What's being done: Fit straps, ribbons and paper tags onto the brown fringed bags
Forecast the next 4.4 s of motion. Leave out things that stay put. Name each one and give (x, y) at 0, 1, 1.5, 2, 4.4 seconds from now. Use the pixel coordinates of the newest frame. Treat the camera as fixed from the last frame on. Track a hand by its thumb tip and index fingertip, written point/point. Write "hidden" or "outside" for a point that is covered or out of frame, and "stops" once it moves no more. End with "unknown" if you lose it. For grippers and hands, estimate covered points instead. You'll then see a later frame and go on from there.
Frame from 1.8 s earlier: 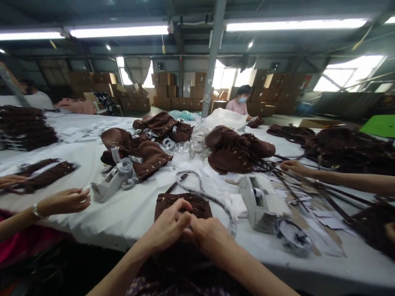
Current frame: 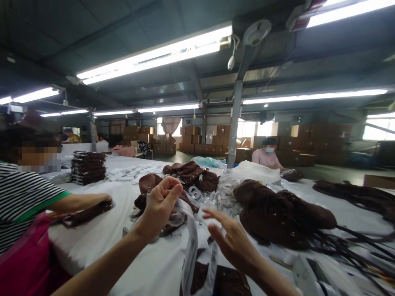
plastic-wrapped bag strap: (191, 234) (216, 247) (214, 241) (211, 235) (198, 215)
left hand: (181, 184)/(178, 190) (209, 216)/(208, 220) unknown
right hand: (203, 235)/(198, 222) (210, 254)/(216, 252) unknown

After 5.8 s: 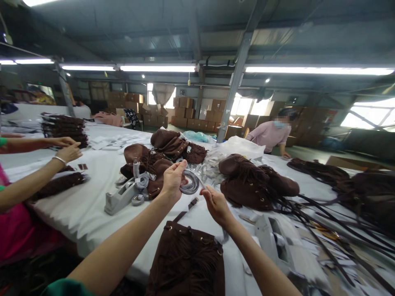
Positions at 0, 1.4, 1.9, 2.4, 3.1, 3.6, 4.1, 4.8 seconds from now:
plastic-wrapped bag strap: (189, 182) (195, 200) (192, 211) (207, 210) (192, 213) (198, 215) (204, 229) (205, 219)
left hand: (188, 160)/(183, 167) (208, 186)/(203, 189) (209, 197)/(201, 201) (211, 192)/(208, 196) unknown
right hand: (204, 189)/(202, 197) (198, 195)/(202, 197) (194, 205)/(198, 206) (207, 209)/(210, 215) (207, 224)/(211, 225) (199, 214)/(203, 216) (202, 237)/(206, 225) (235, 222)/(226, 229)

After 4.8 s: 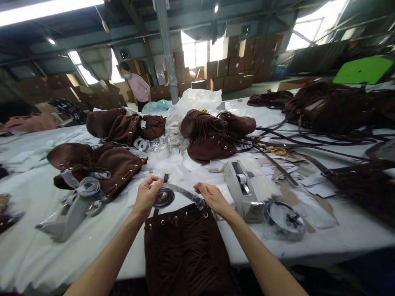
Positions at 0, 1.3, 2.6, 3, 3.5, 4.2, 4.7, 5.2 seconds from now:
plastic-wrapped bag strap: (164, 197) (170, 210) (171, 214) (171, 211) (169, 211) (172, 226) (169, 225) (169, 223)
brown fringed bag: (185, 251) (185, 251) (185, 251) (185, 251) (181, 263) (167, 251) stops
left hand: (163, 179)/(159, 183) (170, 212)/(166, 209) (168, 199)/(172, 211) (166, 200)/(168, 209) (164, 201)/(165, 208) (164, 227)/(165, 235) (160, 226)/(163, 233) (159, 224)/(163, 231)
right hand: (197, 183)/(193, 192) (171, 207)/(177, 206) (172, 206)/(179, 207) (173, 203)/(177, 198) (206, 253)/(212, 234) (184, 226)/(182, 217) (188, 181)/(187, 178) (188, 180)/(191, 187)

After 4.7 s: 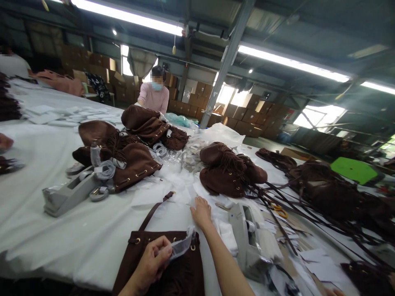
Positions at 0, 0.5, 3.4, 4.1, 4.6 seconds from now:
plastic-wrapped bag strap: (179, 247) (179, 245) (174, 248) (169, 252) (172, 242)
white tissue paper piece: (199, 195) (196, 201) (294, 274) (322, 260) (343, 248)
small brown cardboard strip: hidden hidden (297, 281) (319, 256) (335, 238)
left hand: (172, 245)/(169, 254) (172, 242)/(169, 251) (168, 247)/(164, 250) (166, 245)/(162, 251) (165, 228)/(162, 241)
right hand: (195, 206)/(194, 202) (199, 205)/(198, 213) (314, 261)/(315, 270) unknown

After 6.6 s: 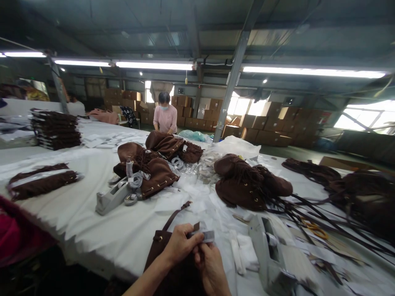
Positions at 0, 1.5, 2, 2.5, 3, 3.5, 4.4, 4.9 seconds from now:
plastic-wrapped bag strap: (202, 238) hidden hidden hidden (194, 238) (190, 245) (190, 243) (195, 245)
white tissue paper piece: (203, 229) hidden hidden hidden hidden hidden (190, 233) (189, 239)
small brown cardboard strip: (196, 227) (196, 217) hidden hidden hidden hidden hidden hidden
left hand: (202, 233)/(196, 241) (196, 224)/(190, 225) (191, 230)/(186, 232) unknown

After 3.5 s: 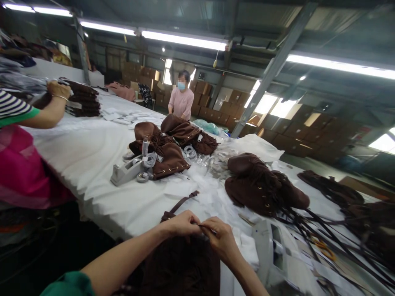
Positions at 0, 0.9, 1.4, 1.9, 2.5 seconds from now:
piece of clear tape: hidden hidden hidden (291, 280) outside
left hand: (202, 233)/(203, 236) (200, 222)/(202, 228) (198, 230)/(197, 238) (198, 230)/(198, 233) (198, 230)/(199, 231)
right hand: (204, 226)/(198, 228) (207, 228)/(198, 224) (304, 273)/(296, 273) (295, 280)/(292, 287) outside

